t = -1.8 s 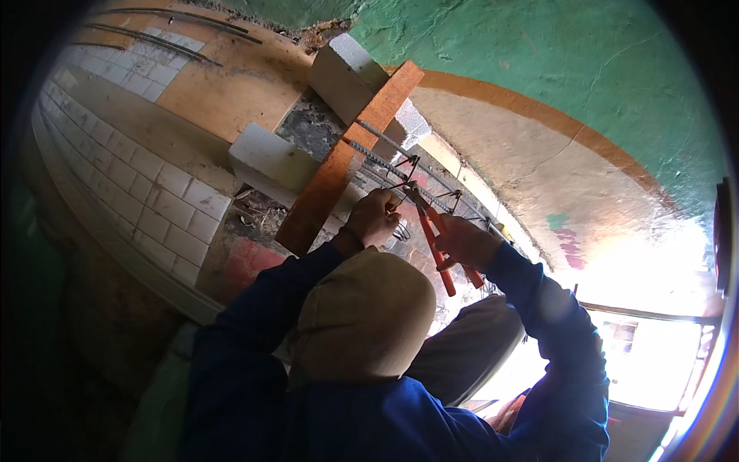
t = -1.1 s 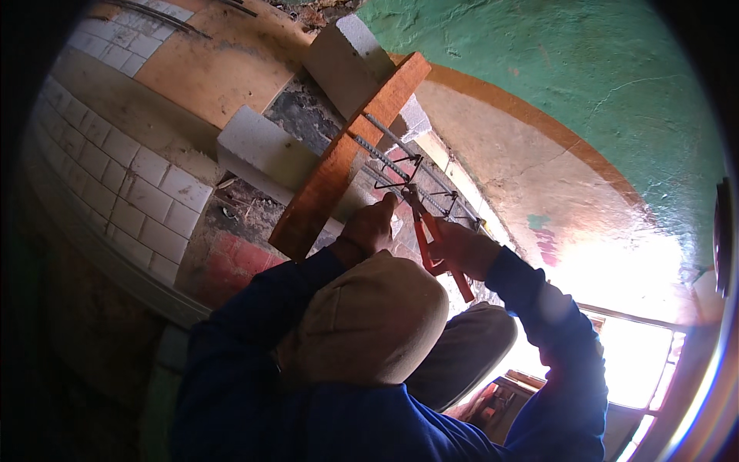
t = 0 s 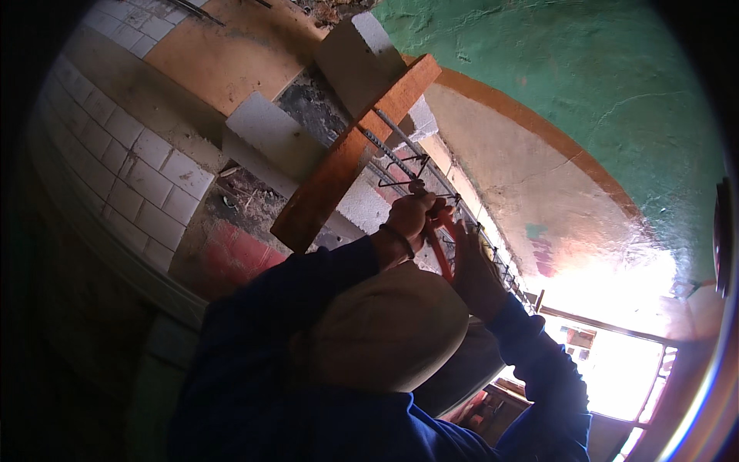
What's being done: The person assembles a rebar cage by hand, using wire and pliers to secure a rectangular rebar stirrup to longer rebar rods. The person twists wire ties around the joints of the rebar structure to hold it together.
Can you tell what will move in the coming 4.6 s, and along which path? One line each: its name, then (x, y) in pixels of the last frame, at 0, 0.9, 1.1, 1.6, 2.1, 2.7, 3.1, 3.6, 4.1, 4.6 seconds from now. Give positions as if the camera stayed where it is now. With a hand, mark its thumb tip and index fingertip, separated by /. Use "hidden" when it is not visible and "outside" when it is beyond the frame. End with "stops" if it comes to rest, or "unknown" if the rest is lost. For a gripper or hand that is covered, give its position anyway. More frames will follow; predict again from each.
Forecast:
orange-handled pliers: (439, 229) (438, 228) (449, 232) (452, 229) (442, 230) (460, 218) (457, 222) (442, 233) (467, 215) (472, 213)
left hand: (433, 194)/(438, 196) (438, 191)/(451, 199) (444, 192)/(451, 201) (442, 195)/(453, 199) (439, 203)/(441, 213) (448, 196)/(465, 210) (449, 208)/(455, 212) (444, 195)/(452, 211) (445, 177)/(464, 187) (453, 200)/(465, 203)
right hand: (444, 258)/(457, 221) (436, 263)/(437, 243) (456, 263)/(464, 226) (469, 265)/(457, 230) (445, 252)/(440, 227) (490, 257)/(488, 214) (470, 243)/(466, 217) (445, 258)/(434, 253) (500, 241)/(495, 201) (495, 231)/(489, 214)

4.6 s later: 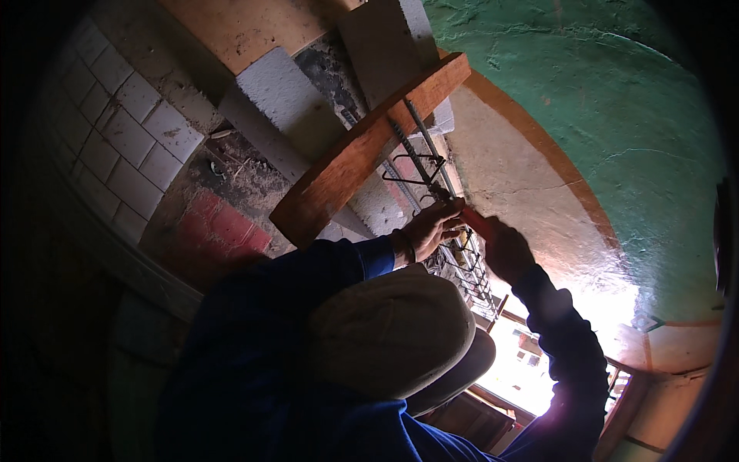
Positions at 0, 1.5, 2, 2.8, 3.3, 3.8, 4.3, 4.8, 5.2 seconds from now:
orange-handled pliers: (471, 217) (474, 203) (457, 234) (483, 267) (464, 293) (417, 314) (417, 318) stops
left hand: (457, 202)/(466, 206) (457, 193)/(467, 195) (452, 178)/(468, 200) (463, 247)/(469, 244) (453, 265)/(457, 260) (468, 304)/(467, 303) (511, 301)/(512, 298) (534, 284)/(529, 288) (533, 299)/(528, 294)
right hand: (489, 238)/(486, 221) (510, 228)/(506, 207) (463, 261)/(482, 225) (475, 297)/(459, 294) (447, 319)/(442, 292) (402, 319)/(409, 314) (496, 299)/(501, 289) (530, 290)/(528, 283) (535, 300)/(532, 287)

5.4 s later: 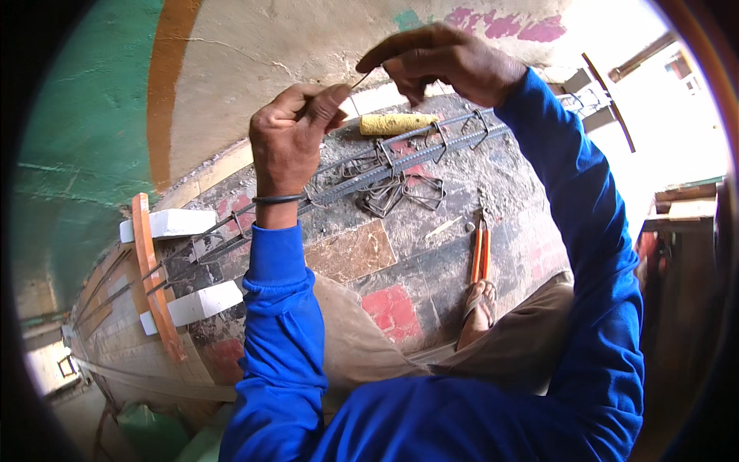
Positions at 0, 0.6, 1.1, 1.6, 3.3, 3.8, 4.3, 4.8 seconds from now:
thin tie wire: (359, 81) hidden hidden hidden hidden hidden (490, 201) (427, 159)
left hand: (344, 90)/(338, 94) (468, 144)/(457, 107) (479, 139)/(467, 107) (500, 129)/(488, 97) (523, 123)/(501, 93) (537, 181)/(536, 163) (483, 202)/(478, 201) (424, 169)/(413, 170)
right hand: (392, 66)/(370, 71) (513, 103)/(507, 108) (466, 149)/(455, 147) (496, 165)/(486, 163) (514, 176)/(497, 172) (506, 199)/(495, 198) (509, 201)/(498, 201) (523, 136)/(512, 132)

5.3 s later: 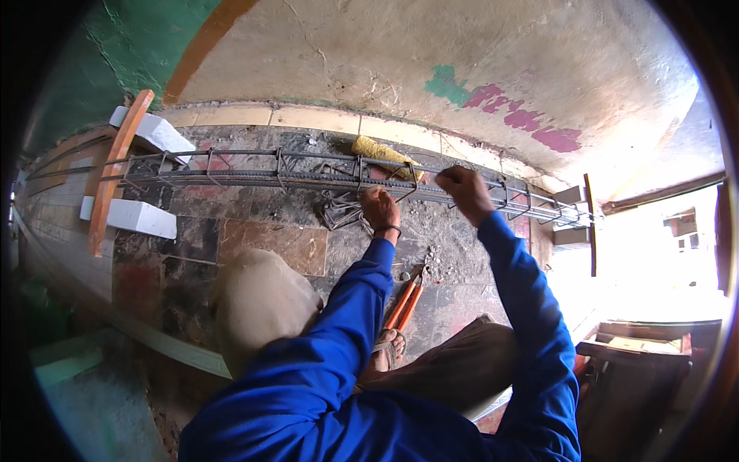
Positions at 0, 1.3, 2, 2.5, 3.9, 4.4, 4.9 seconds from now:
thin tie wire: (413, 170) hidden (436, 166) (393, 186) (393, 172) (396, 178) (398, 179)
left hand: (381, 193)/(378, 191) (416, 210)/(421, 223) (406, 204)/(407, 210) (394, 201)/(388, 198) (393, 172)/(385, 164) (397, 184)/(395, 182) (398, 181)/(395, 179)
right hand: (439, 181)/(440, 178) (487, 209)/(489, 208) (453, 156)/(453, 155) (405, 176)/(403, 175) (404, 185)/(403, 174) (405, 172)/(411, 172) (403, 168)/(406, 167)

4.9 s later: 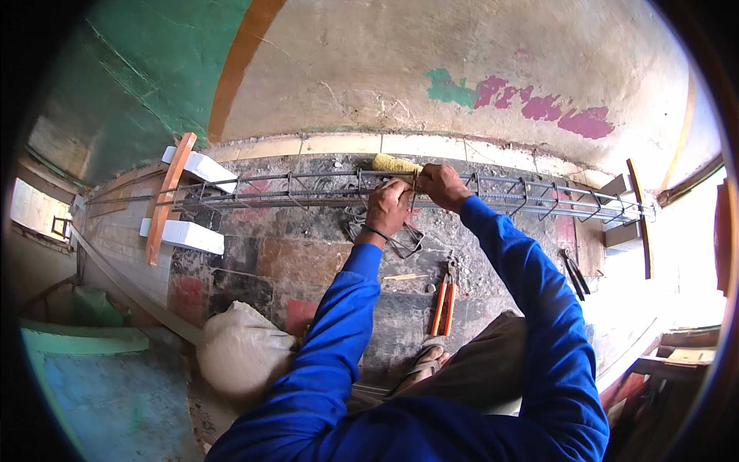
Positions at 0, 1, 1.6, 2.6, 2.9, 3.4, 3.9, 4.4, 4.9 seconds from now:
orange-handled pliers: (445, 300) (445, 300) (445, 300) (445, 300) (445, 300) (445, 300) (459, 298) (452, 247) (446, 239)
thin tie wire: (413, 191) (406, 195) (417, 202) (418, 199) (436, 204) (439, 215) (442, 218) (456, 213) (452, 211)
left hand: (410, 192)/(408, 190) (396, 190)/(394, 193) (414, 205)/(415, 205) (412, 203)/(417, 209) (431, 204)/(440, 203) (433, 212)/(442, 212) (423, 212)/(434, 213) (428, 208)/(436, 209) (430, 210)/(439, 208)
right hand: (419, 179)/(425, 179) (413, 197)/(404, 191) (419, 195)/(414, 191) (420, 199)/(427, 197) (435, 199)/(443, 208) (439, 217)/(437, 219) (451, 314)/(465, 306) (462, 268)/(465, 267) (460, 258)/(463, 248)

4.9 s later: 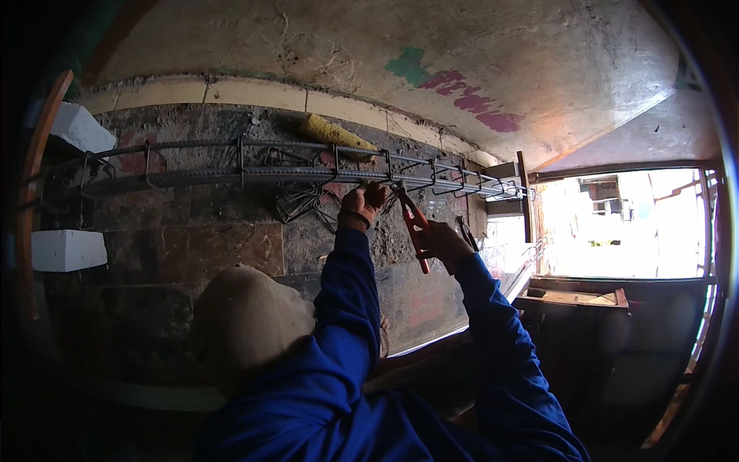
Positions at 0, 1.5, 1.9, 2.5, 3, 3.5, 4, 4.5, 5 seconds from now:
orange-handled pliers: (415, 222) (420, 193) (427, 197) (418, 225) (425, 219) (421, 212) (430, 195) (404, 183) (432, 219)
thin tie wire: (387, 185) (380, 178) (388, 185) (392, 186) (398, 185) (400, 186) (402, 187) (374, 177) (401, 185)
left hand: (362, 181)/(372, 181) (362, 167)/(365, 171) (371, 173)/(374, 180) (377, 180)/(386, 195) (404, 185)/(416, 190) (411, 186)/(420, 189) (383, 172)/(386, 172) (362, 169)/(355, 167) (385, 176)/(392, 187)
right hand: (416, 237)/(410, 225) (447, 203)/(427, 186) (450, 211)/(425, 199) (420, 245)/(410, 242) (436, 238)/(429, 198) (449, 232)/(444, 187) (464, 217)/(459, 179) (434, 192)/(415, 179) (443, 233)/(435, 234)

